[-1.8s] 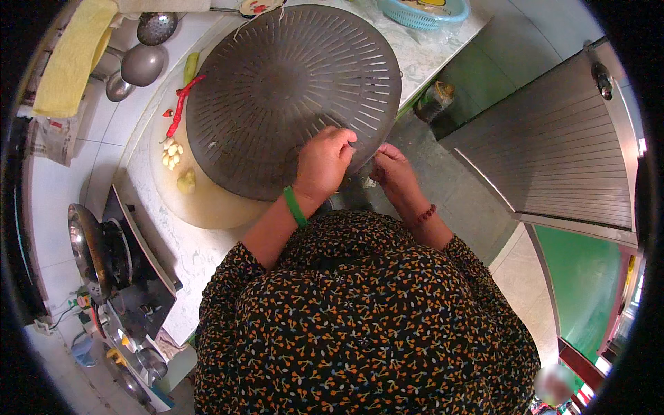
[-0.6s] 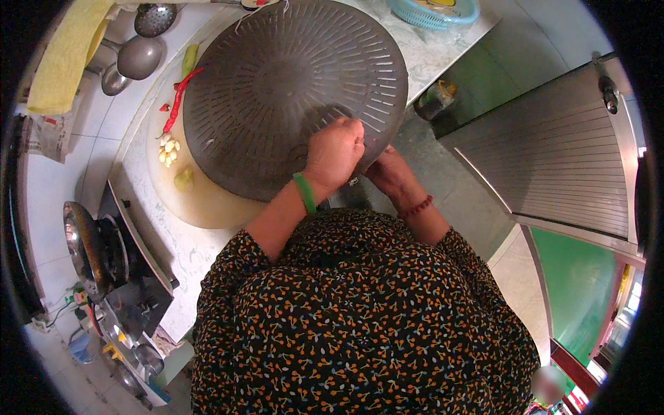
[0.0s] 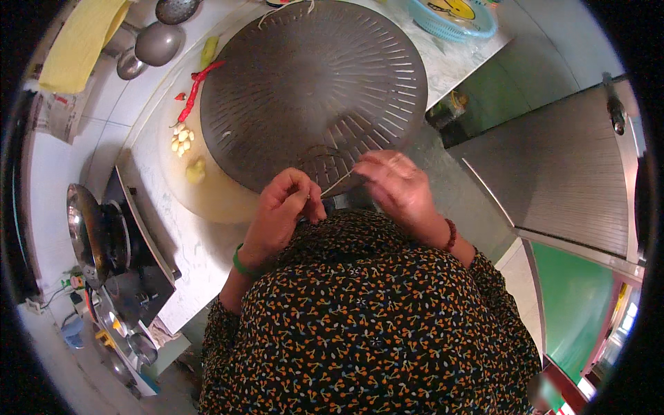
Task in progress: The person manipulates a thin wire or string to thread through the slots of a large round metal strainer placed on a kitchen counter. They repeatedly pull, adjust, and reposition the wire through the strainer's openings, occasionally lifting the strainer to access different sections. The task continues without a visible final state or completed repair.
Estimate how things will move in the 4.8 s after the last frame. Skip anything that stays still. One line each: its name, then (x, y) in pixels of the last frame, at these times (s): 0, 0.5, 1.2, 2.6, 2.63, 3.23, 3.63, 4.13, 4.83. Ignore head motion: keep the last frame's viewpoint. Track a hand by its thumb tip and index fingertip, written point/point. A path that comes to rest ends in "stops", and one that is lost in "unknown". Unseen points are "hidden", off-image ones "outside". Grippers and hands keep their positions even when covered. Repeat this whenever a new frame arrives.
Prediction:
large round slotted metal strainer: (312, 95) (312, 95) (312, 95) (320, 119) (320, 119) (323, 122) (324, 121) hidden hidden
thin white string: (338, 182) (322, 200) (344, 177) (373, 202) (373, 202) (367, 199) (371, 203) (366, 196) (364, 202)
left hand: (308, 188)/(309, 193) (295, 195)/(300, 196) (273, 189)/(279, 190) (337, 204)/(349, 194) (338, 205)/(350, 194) (340, 219)/(343, 194) (340, 223)/(341, 200) unknown
right hand: (370, 183)/(363, 170) (340, 199)/(339, 193) (350, 177)/(350, 173) (375, 204)/(378, 201) (375, 203)/(378, 200) (370, 202)/(370, 193) (373, 203)/(375, 198) (369, 196)/(371, 190) (365, 204)/(370, 199)

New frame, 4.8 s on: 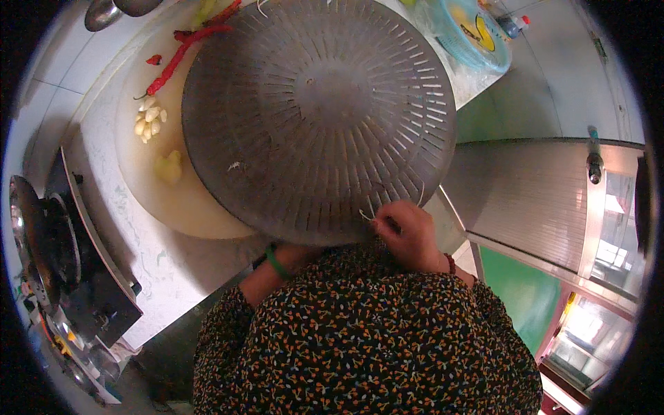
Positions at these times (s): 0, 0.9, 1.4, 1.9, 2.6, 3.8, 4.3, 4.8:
thin white string: (376, 220) (375, 215) (367, 231) (379, 222) (370, 224) (368, 214) (366, 214) (362, 212)
right hand: (376, 223)/(382, 218) (377, 218)/(382, 212) (367, 235)/(372, 226) (377, 226)/(383, 222) (372, 226)/(377, 220) (374, 218)/(373, 209) (369, 215)/(372, 210) (364, 211)/(370, 206)

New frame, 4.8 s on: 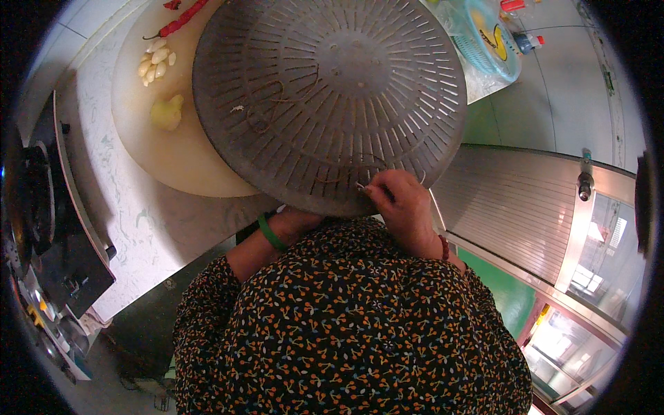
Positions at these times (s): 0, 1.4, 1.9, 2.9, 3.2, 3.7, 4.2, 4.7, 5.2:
large round slotted metal strainer: hidden (340, 76) (340, 76) (340, 76) (340, 76) (340, 76) (340, 76) (334, 81) (331, 87)
thin white string: (368, 189) (386, 186) (417, 188) (405, 153) (413, 152) (427, 164) (434, 171) (425, 167) (424, 167)
right hand: (371, 189)/(377, 184) (384, 190)/(388, 183) (362, 220)/(366, 208) (436, 154)/(448, 141) (381, 181)/(386, 156) (393, 198)/(401, 197) (412, 194)/(419, 194) (395, 195)/(400, 190) (390, 197)/(395, 190)

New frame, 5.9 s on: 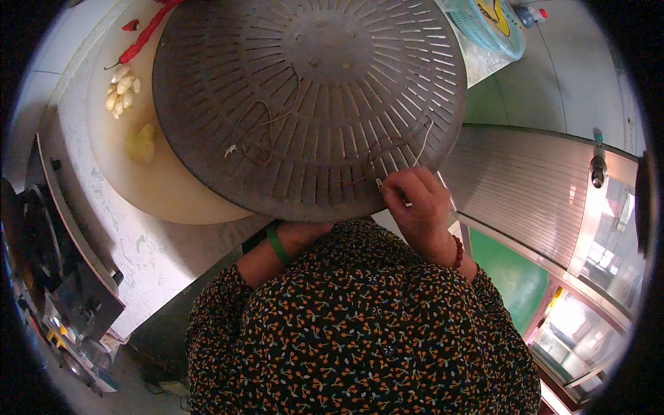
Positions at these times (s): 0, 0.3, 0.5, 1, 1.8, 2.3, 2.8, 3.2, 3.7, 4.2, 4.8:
large round slotted metal strainer: (312, 81) (311, 81) (309, 81) (307, 84) (305, 87) (304, 87) (302, 90) (299, 90) (305, 85) stops
thin white string: (420, 156) (419, 153) (419, 152) (423, 161) (426, 162) (425, 164) (423, 159) (420, 159) (419, 162) (415, 165) (418, 171)
left hand: (336, 212)/(349, 192) (338, 211)/(350, 190) (338, 210)/(350, 189) (348, 205)/(358, 180) (361, 199)/(369, 175) (354, 208)/(360, 181) (364, 199)/(369, 174) (365, 198)/(370, 172) (306, 266)/(324, 241) (373, 209)/(376, 190) (366, 220)/(362, 215)
right hand: (392, 186)/(392, 185) (391, 185)/(392, 182) (391, 183)/(392, 180) (395, 196)/(398, 190) (396, 200)/(398, 191) (395, 195)/(399, 189) (394, 195)/(395, 189) (391, 197)/(394, 192) (395, 197)/(397, 190) (385, 205)/(389, 195) (378, 227)/(382, 215)

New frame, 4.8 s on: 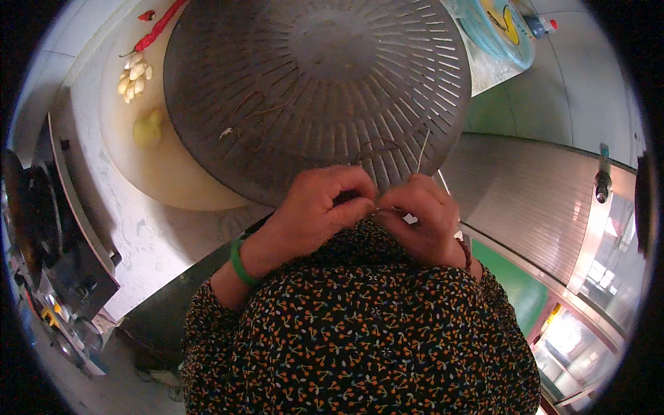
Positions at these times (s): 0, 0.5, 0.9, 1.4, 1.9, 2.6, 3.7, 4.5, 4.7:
large round slotted metal strainer: (320, 78) (320, 78) (320, 78) (320, 78) (320, 78) (315, 90) (313, 95) stops
thin white string: (419, 166) (415, 166) (427, 162) (407, 137) (409, 143) (409, 144) (409, 146) (408, 148) (418, 164)
left hand: (368, 207)/(364, 203) (364, 202)/(364, 198) (336, 238)/(337, 229) (370, 202)/(377, 204) (371, 207)/(367, 205) (319, 212)/(325, 205) (344, 211)/(352, 201) (367, 193)/(374, 182) (359, 199)/(366, 188)
right hand: (379, 215)/(383, 204) (382, 206)/(384, 200) (440, 275)/(437, 268) (395, 211)/(400, 206) (389, 211)/(391, 203) (381, 192)/(384, 188) (379, 193)/(384, 187) (382, 192)/(379, 171) (420, 183)/(421, 174)

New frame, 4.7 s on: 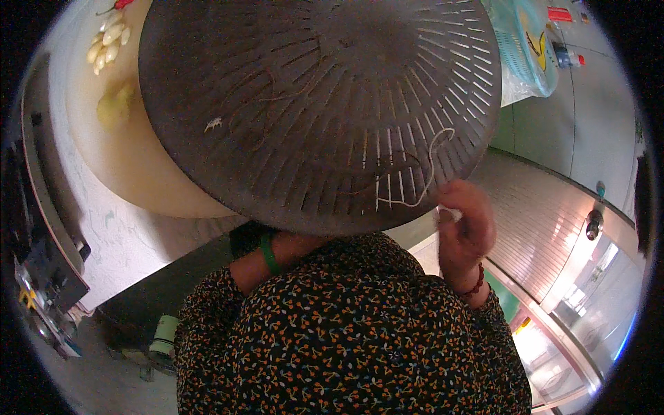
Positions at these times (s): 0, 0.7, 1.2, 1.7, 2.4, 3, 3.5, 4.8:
large round slotted metal strainer: (326, 79) (325, 51) (315, 40) stops
thin white string: (431, 174) (366, 137) (359, 108) (350, 97) (385, 103) (399, 111) stops
left hand: (362, 203)/(369, 189) (299, 227)/(306, 207) (358, 118)/(356, 110) (358, 116)/(356, 113) (393, 114)/(410, 100) (399, 117)/(416, 108) stops
right hand: (437, 202)/(443, 195) (349, 178)/(348, 155) (342, 162)/(335, 165) (348, 154)/(346, 158) (399, 120)/(400, 114) (403, 121)/(402, 112) (405, 119)/(401, 112) (412, 125)/(406, 131)

